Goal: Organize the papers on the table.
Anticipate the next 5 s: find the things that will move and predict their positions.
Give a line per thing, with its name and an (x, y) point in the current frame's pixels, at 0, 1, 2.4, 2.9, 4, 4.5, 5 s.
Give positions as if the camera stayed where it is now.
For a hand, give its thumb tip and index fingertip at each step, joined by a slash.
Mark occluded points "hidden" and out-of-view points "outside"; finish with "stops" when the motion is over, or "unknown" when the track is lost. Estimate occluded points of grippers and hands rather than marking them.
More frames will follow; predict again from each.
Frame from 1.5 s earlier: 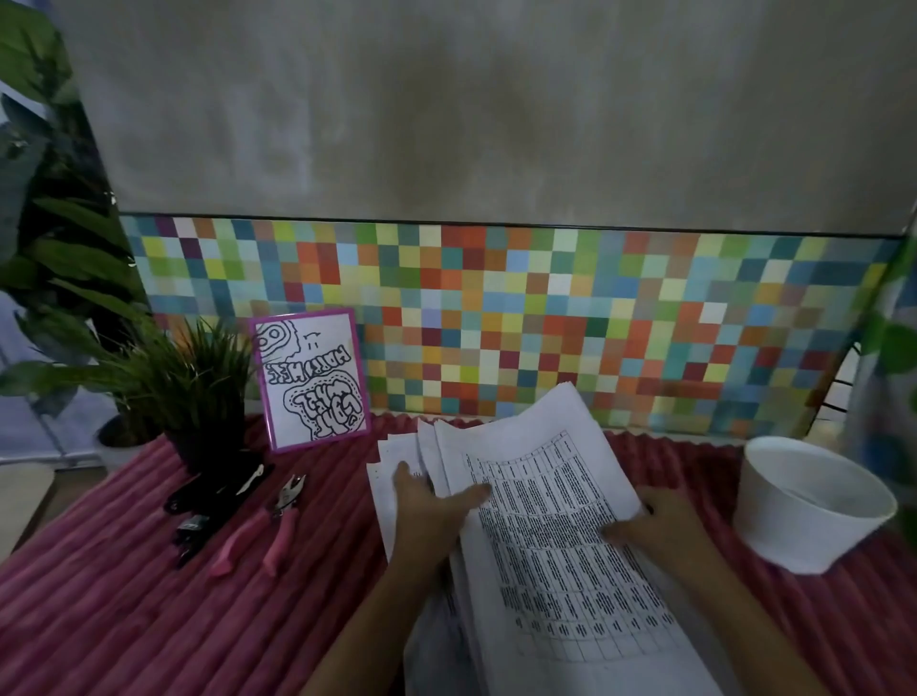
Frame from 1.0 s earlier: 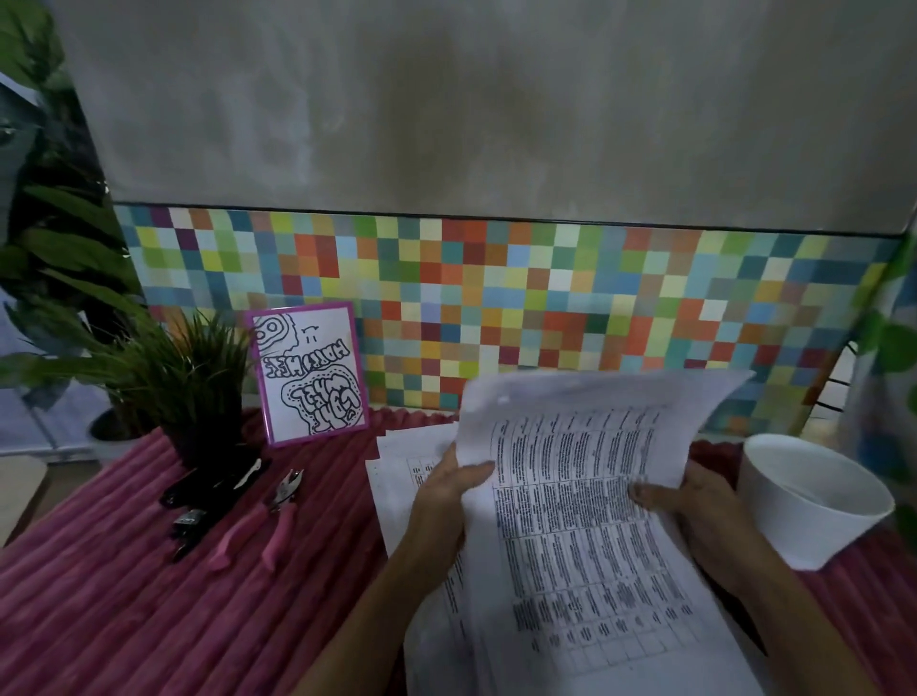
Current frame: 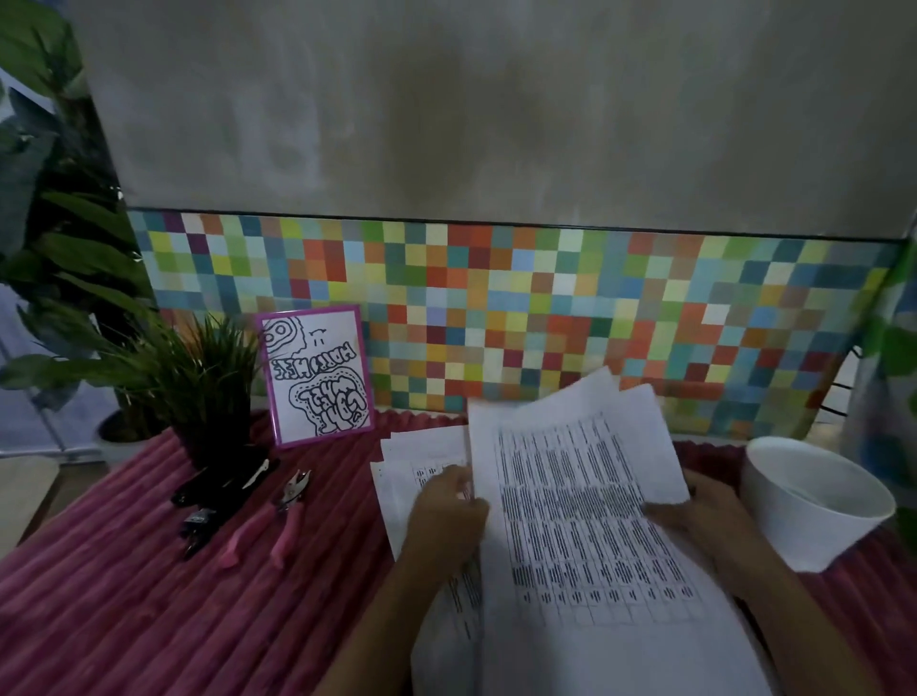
stack of printed white papers: (585, 531) (589, 491) (609, 480) (593, 482) (561, 490) (617, 287) (601, 437)
left hand: (477, 498)/(481, 473) (470, 467)/(485, 431) (429, 469)/(427, 465) (481, 442)/(500, 438) (512, 513)/(507, 472) (535, 333)/(524, 305) (529, 383)/(510, 348)
right hand: (641, 510)/(637, 479) (660, 500)/(651, 458) (670, 481)/(673, 454) (646, 502)/(625, 462) (609, 475)/(608, 450) (704, 325)/(739, 267) (687, 451)/(675, 418)

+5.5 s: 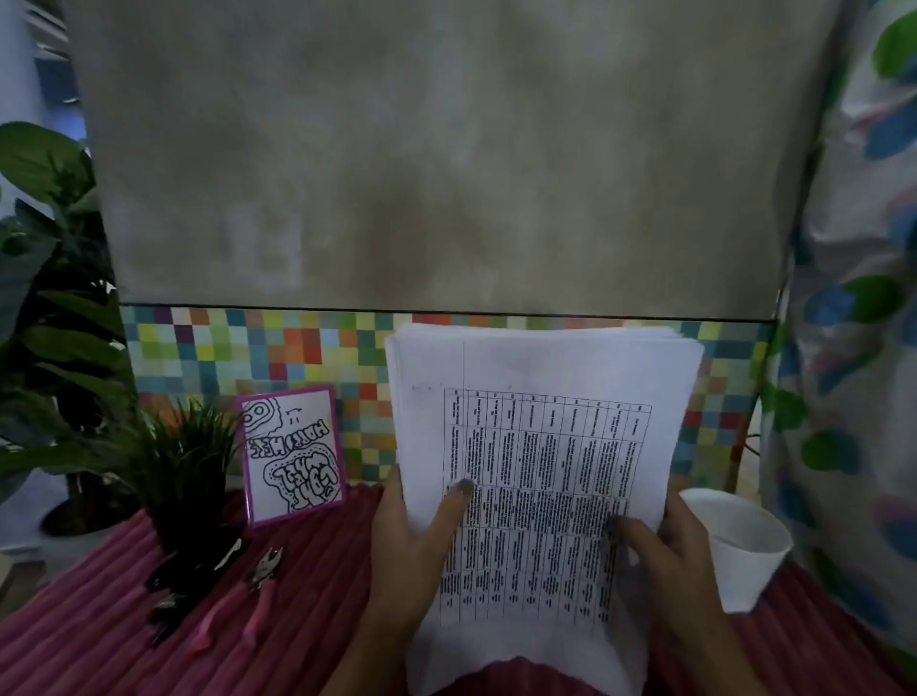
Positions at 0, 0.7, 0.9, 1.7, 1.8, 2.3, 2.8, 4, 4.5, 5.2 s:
stack of printed white papers: (537, 505) (539, 501) (551, 512) (541, 508) (539, 505) (534, 500) (541, 505) (541, 504) (533, 474) (536, 492)
left hand: (468, 484)/(442, 445) (460, 487)/(462, 460) (466, 491)/(462, 458) (477, 540)/(471, 525) (479, 543)/(472, 540) (478, 539)/(477, 533) (472, 325)/(465, 324) (497, 415)/(467, 399) (479, 420)/(474, 409) (423, 302)/(438, 294)
right hand: (618, 519)/(610, 478) (645, 361)/(627, 331) (641, 352)/(666, 289) (595, 551)/(586, 527) (596, 560)/(578, 542) (593, 558)/(581, 567) (604, 573)/(582, 524) (643, 366)/(633, 315) (598, 453)/(592, 439) (594, 497)/(583, 475)

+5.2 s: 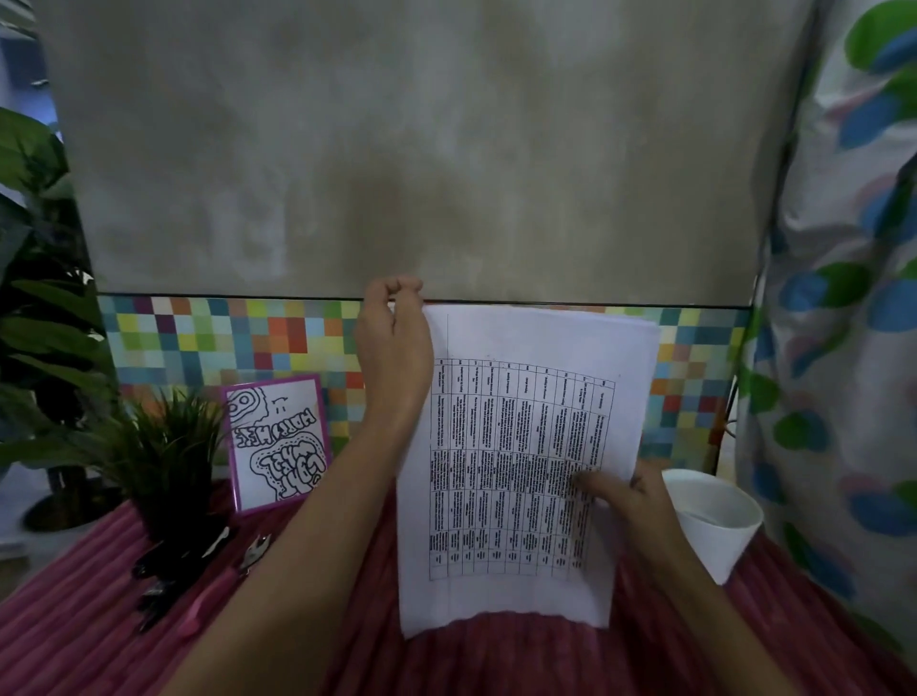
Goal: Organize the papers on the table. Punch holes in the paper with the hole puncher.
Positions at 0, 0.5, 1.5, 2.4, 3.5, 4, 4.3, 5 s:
stack of printed white papers: (516, 471) (514, 464) (505, 594) (491, 586) (504, 559) (499, 589) stops
pink-handled hole puncher: (232, 580) (232, 580) (232, 580) hidden (500, 473) (499, 479) (451, 478) (486, 497)
left hand: (406, 288)/(421, 280) (465, 467)/(452, 458) (449, 597)/(427, 582) (268, 549)/(258, 541) (450, 500)/(428, 489) (441, 503)/(430, 489) (443, 499)/(439, 488) (434, 500)/(439, 497)
right hand: (575, 477)/(564, 457) (574, 467)/(565, 456) (565, 600)/(566, 563) (486, 575)/(462, 559) (504, 448)/(493, 445) (515, 426)/(486, 443) (426, 472)/(435, 468) (458, 452)/(453, 454)

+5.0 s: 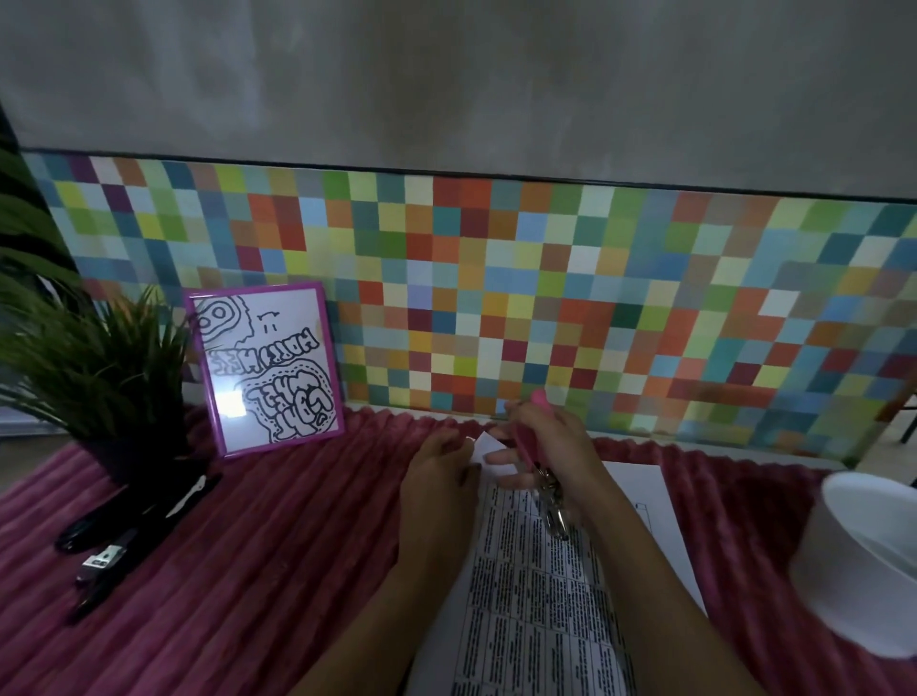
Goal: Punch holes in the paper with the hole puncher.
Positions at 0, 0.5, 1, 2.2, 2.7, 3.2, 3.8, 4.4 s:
stack of printed white papers: (552, 603) (547, 604) (548, 597) (549, 587) (551, 585) (555, 581) (558, 587) (552, 579)
pink-handled hole puncher: (542, 466) (541, 462) (538, 459) (547, 453) (553, 447) (543, 454) (543, 363) (526, 367)
left hand: (470, 466)/(477, 462) (468, 465)/(480, 454) (470, 462)/(470, 440) (471, 450)/(468, 474) (467, 442)/(469, 449) (478, 449)/(481, 478) (480, 449)/(487, 477) (482, 446)/(494, 464)
right hand: (508, 408)/(501, 407) (507, 408)/(502, 413) (504, 411)/(502, 408) (515, 406)/(513, 391) (529, 400)/(523, 380) (506, 413)/(501, 396) (548, 281)/(534, 295) (558, 291)/(516, 309)

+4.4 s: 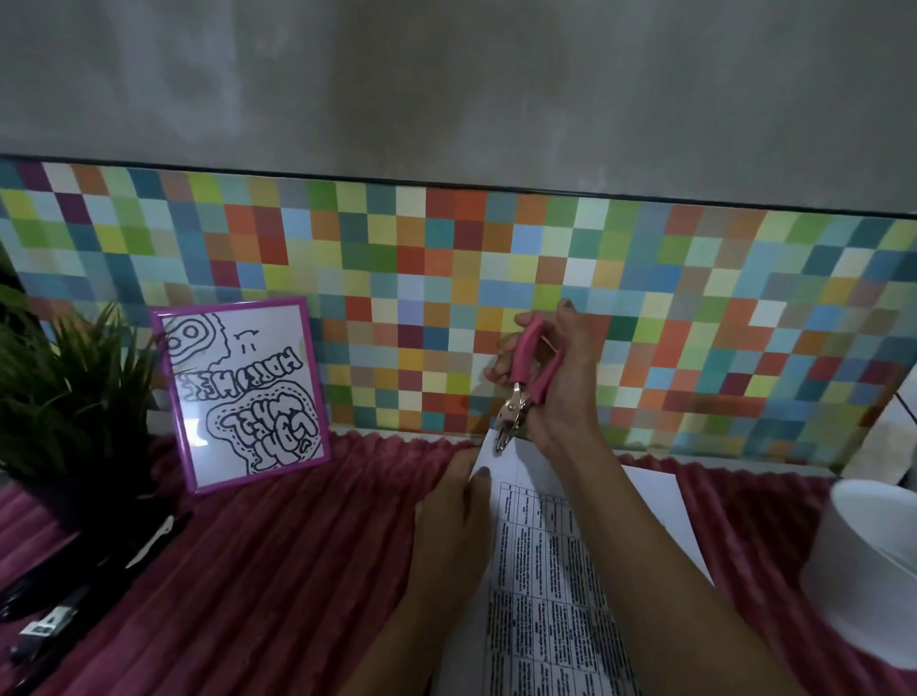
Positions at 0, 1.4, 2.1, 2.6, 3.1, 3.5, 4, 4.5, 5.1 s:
pink-handled hole puncher: (523, 383) (520, 393) (596, 404) (601, 406) (596, 407) (597, 408) (584, 407) (611, 422) (665, 422)
left hand: (484, 468)/(499, 487) (486, 452)/(485, 495) (477, 454)/(479, 490) (481, 452)/(487, 484) (478, 452)/(482, 483) (500, 453)/(494, 480) (532, 483)/(506, 478) (536, 493)/(524, 489) (532, 491)/(513, 474)
right hand: (559, 304)/(515, 323) (527, 316)/(499, 336) (616, 338)/(590, 354) (619, 337)/(597, 355) (614, 335)/(588, 355) (618, 341)/(599, 362) (591, 337)/(564, 351) (630, 362)/(603, 373) (689, 358)/(664, 368)

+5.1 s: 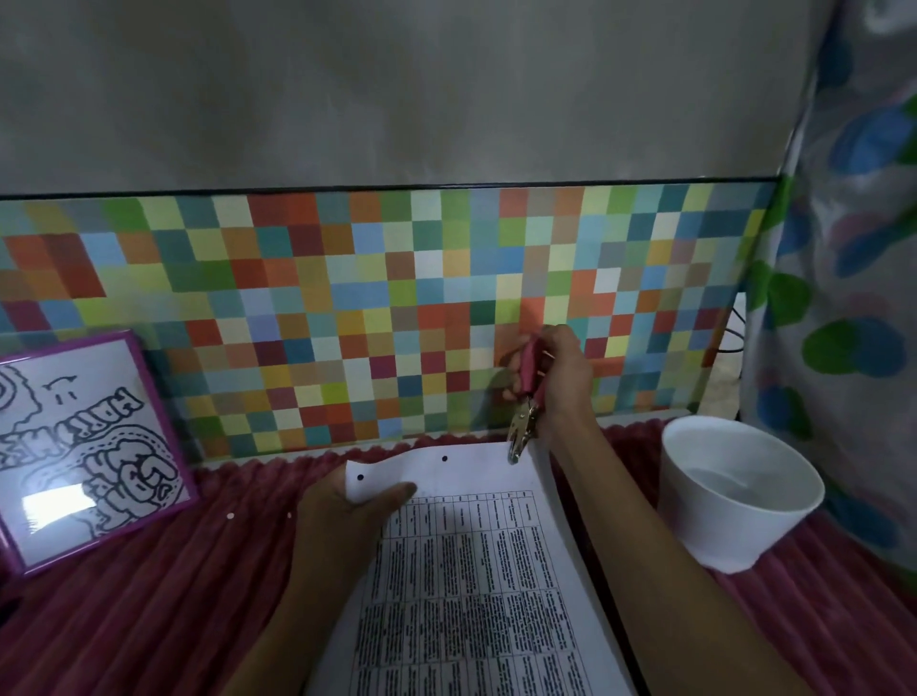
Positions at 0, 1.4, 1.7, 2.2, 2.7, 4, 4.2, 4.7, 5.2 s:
stack of printed white papers: (461, 603) (460, 609) (465, 606) (465, 603) (464, 596) (467, 547) (471, 545) (460, 547) (432, 523)
pink-handled hole puncher: (526, 396) (513, 402) (507, 402) (514, 396) (516, 375) (535, 383) (546, 372) (603, 432) (577, 377)
left hand: (411, 488)/(393, 474) (410, 487)/(393, 477) (406, 485)/(397, 490) (402, 482)/(389, 501) (397, 481)/(389, 479) (509, 425)/(502, 439) (502, 423)/(501, 436) (483, 369)/(478, 381) (332, 524)/(334, 494)
right hand: (539, 333)/(517, 346) (496, 350)/(473, 362) (486, 337)/(478, 356) (502, 339)/(491, 346) (512, 338)/(499, 321) (529, 333)/(519, 323) (544, 303)/(535, 311) (497, 407)/(501, 388) (498, 329)/(507, 326)

